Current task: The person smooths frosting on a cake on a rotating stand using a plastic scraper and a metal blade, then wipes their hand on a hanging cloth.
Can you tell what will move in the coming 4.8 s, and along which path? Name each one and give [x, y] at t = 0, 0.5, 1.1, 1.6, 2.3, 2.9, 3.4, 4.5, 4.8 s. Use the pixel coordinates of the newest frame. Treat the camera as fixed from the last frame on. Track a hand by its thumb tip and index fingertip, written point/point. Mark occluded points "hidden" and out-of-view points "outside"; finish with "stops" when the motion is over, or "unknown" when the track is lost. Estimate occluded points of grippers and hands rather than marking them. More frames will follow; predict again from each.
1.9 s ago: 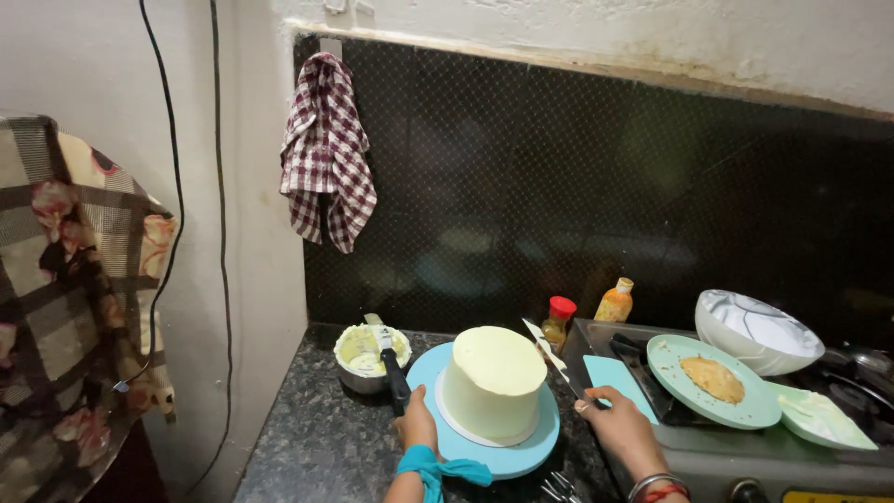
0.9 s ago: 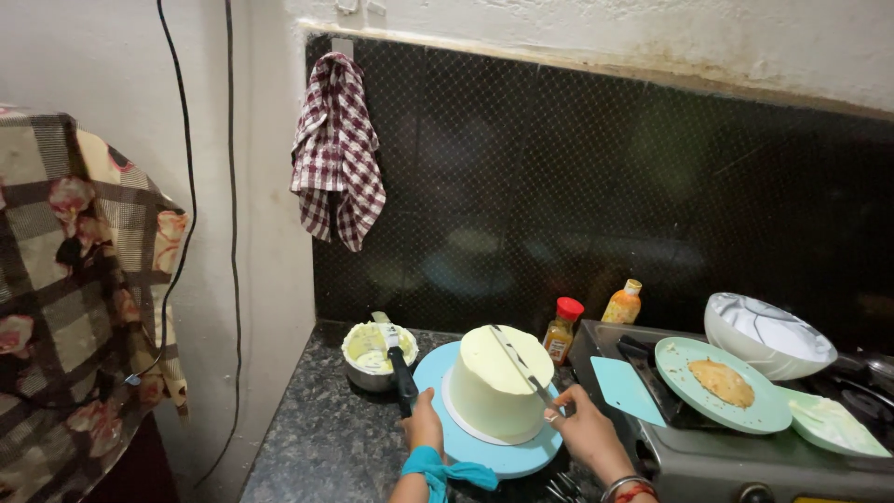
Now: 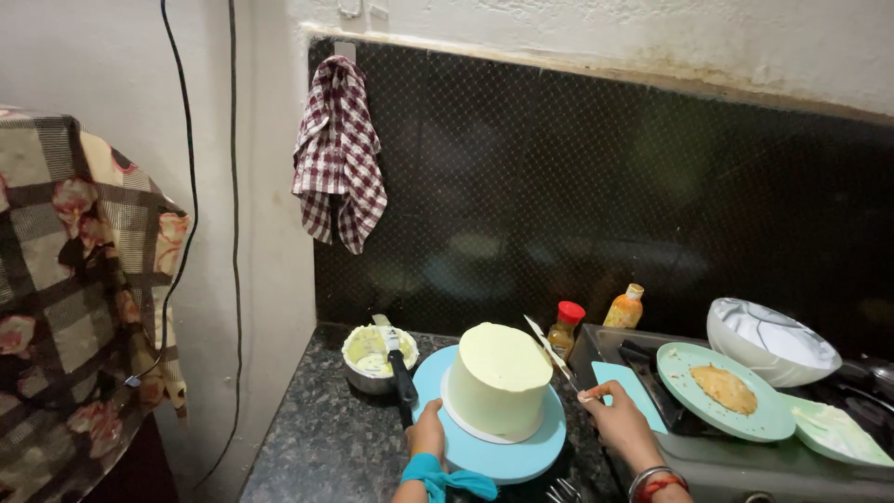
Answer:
long flat metal blade: [562, 366] [561, 365] [556, 364] [549, 366] [495, 381] [551, 345] [546, 351] [526, 371] [500, 383]
left hand: [437, 401]/[419, 429] [438, 408]/[433, 434] [427, 392]/[424, 415] [428, 391]/[416, 422] [422, 383]/[414, 414] [422, 394]/[411, 430] [412, 394]/[408, 427] [416, 396]/[408, 427] [419, 398]/[403, 429]
right hand: [580, 395]/[593, 403] [579, 395]/[591, 403] [575, 390]/[587, 400] [568, 393]/[580, 398] [524, 408]/[527, 410] [569, 385]/[580, 383] [569, 384]/[581, 381] [553, 406]/[561, 400] [533, 418]/[538, 412]

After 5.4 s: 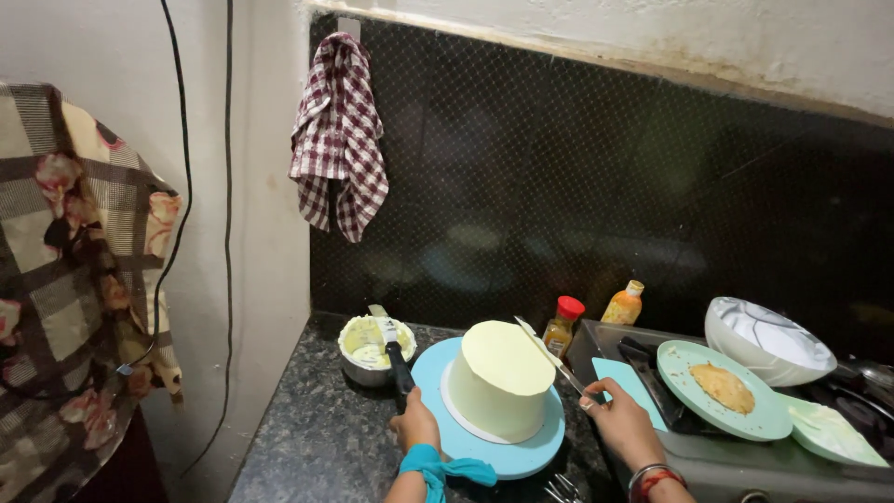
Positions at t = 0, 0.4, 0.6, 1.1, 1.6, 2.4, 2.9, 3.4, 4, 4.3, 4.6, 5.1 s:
long flat metal blade: [557, 363] [529, 373] [515, 376] [497, 362] [560, 365] [512, 380] [487, 365] [528, 312] [510, 296] [503, 286] [483, 283] [376, 209]
left hand: [416, 388]/[404, 418] [418, 394]/[397, 423] [420, 394]/[405, 424] [418, 394]/[408, 423] [416, 388]/[411, 413] [423, 394]/[412, 420] [427, 387]/[415, 410] [526, 333]/[527, 360] [505, 297]/[513, 327] [498, 284]/[492, 317] [468, 281]/[461, 312] [364, 217]/[363, 253]
right hand: [582, 401]/[592, 397] [554, 413]/[565, 406] [544, 416]/[552, 410] [531, 399]/[534, 393] [582, 401]/[593, 399] [536, 423]/[547, 418] [523, 403]/[517, 396] [543, 329]/[556, 307] [512, 302]/[498, 287] [519, 278]/[508, 265] [568, 224]/[557, 224] [536, 235]/[541, 237]

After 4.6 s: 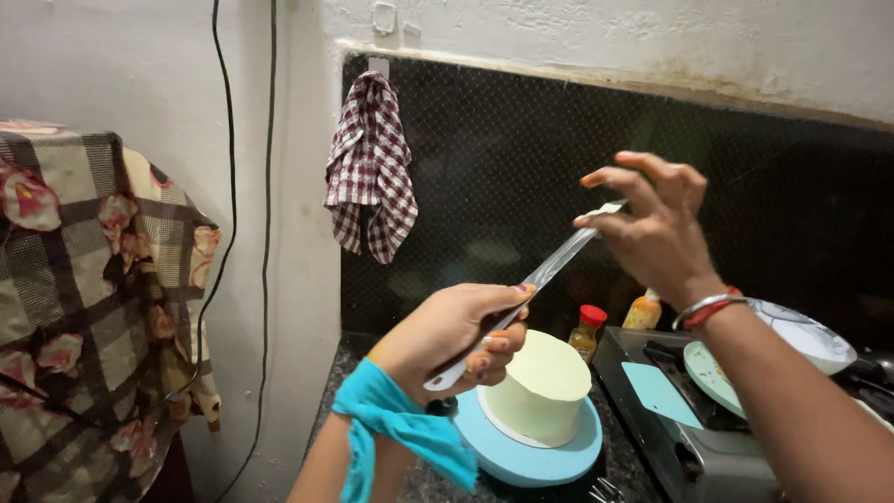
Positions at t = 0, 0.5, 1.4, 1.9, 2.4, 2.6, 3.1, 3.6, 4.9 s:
long flat metal blade: [534, 285] [438, 225] [369, 252] [363, 272] [364, 281] [367, 283] [375, 286] [379, 288] [582, 328]
left hand: [519, 285]/[516, 312] [430, 232]/[430, 263] [368, 258]/[373, 279] [364, 275]/[369, 295] [365, 284]/[369, 304] [368, 287]/[371, 307] [375, 290]/[378, 309] [379, 291]/[384, 310] [584, 332]/[596, 350]
right hand: [593, 233]/[584, 232] [556, 245]/[561, 246] [427, 309]/[420, 310] [416, 330]/[402, 339] [402, 360]/[393, 370] [400, 362]/[391, 373] [394, 368]/[386, 399] [387, 423]/[406, 389] [609, 363]/[630, 338]

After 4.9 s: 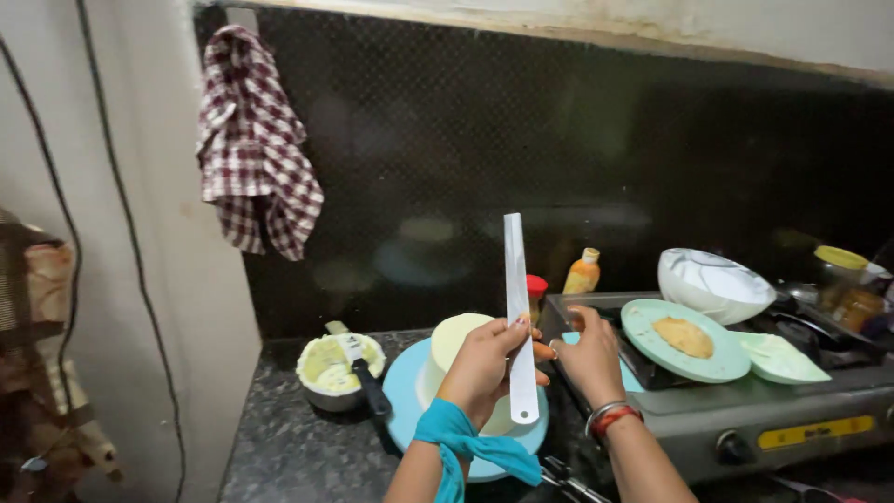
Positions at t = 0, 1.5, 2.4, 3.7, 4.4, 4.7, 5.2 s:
long flat metal blade: [518, 314] [652, 330] [660, 315] stops
teal plastic scraper: [624, 373] [623, 318] [621, 303] [593, 266] [532, 320] [527, 331] [533, 341]
left hand: [521, 318]/[536, 335] [601, 361]/[589, 377] [588, 331]/[582, 344] [521, 286]/[531, 285] [527, 335]/[510, 324] [518, 328]/[502, 318] [504, 306]/[494, 306]
right hand: [553, 339]/[572, 308] [678, 330]/[659, 301] [675, 317]/[679, 271] [626, 293]/[626, 289] [578, 324]/[563, 323] [569, 329]/[560, 324] [577, 340]/[562, 327]

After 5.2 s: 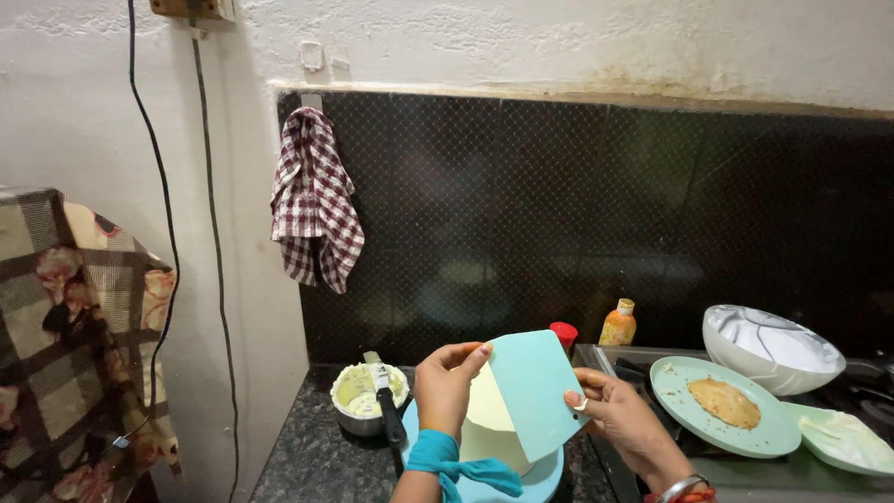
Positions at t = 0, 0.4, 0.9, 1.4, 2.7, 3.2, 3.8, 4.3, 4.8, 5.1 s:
teal plastic scraper: [538, 391] [553, 362] [547, 372] [543, 397] [538, 380] [532, 374] [588, 397] [570, 408] [561, 416] [554, 422]
left hand: [486, 348]/[481, 348] [515, 369]/[505, 374] [537, 368]/[526, 388] [507, 337]/[505, 365] [510, 355]/[473, 337] [506, 320]/[466, 291] [409, 415]/[412, 413] [422, 428]/[412, 437] [424, 438]/[409, 450] [425, 450]/[397, 469]
right hand: [565, 392]/[559, 378] [577, 376]/[562, 372] [571, 390]/[548, 382] [559, 410]/[535, 396] [564, 375]/[555, 380] [554, 371]/[539, 370] [609, 407]/[615, 401] [584, 426]/[593, 420] [570, 437]/[578, 429] [564, 446]/[572, 440]

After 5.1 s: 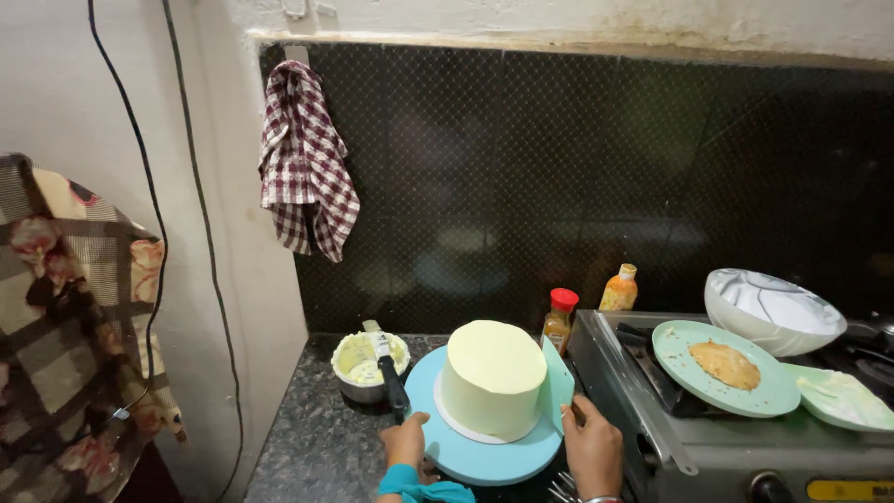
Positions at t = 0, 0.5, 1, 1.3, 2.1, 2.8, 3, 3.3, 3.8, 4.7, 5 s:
teal plastic scraper: [556, 384] [554, 392] [548, 394] [543, 396] [546, 398] [550, 399] [552, 398] [548, 396] [548, 396] [539, 394] [536, 397]
pale frosted cake: [493, 379] [487, 382] [482, 385] [477, 384] [480, 388] [487, 387] [488, 388] [484, 386] [484, 384] [478, 385] [475, 387]
left hand: [427, 415]/[400, 433] [436, 424]/[426, 443] [439, 431]/[431, 447] [441, 435]/[430, 450] [451, 436]/[445, 452] [471, 452]/[462, 473] [456, 439]/[449, 456] [468, 447]/[457, 461] [453, 443]/[440, 455] [451, 439]/[443, 452] [471, 456]/[464, 470]
right hand: [566, 408]/[574, 402] [560, 419]/[568, 410] [552, 422]/[560, 414] [547, 424]/[557, 411] [550, 434]/[560, 415] [551, 432]/[562, 415] [552, 431]/[563, 414] [551, 430]/[560, 415] [547, 430]/[559, 416] [539, 431]/[552, 413] [537, 431]/[550, 412]

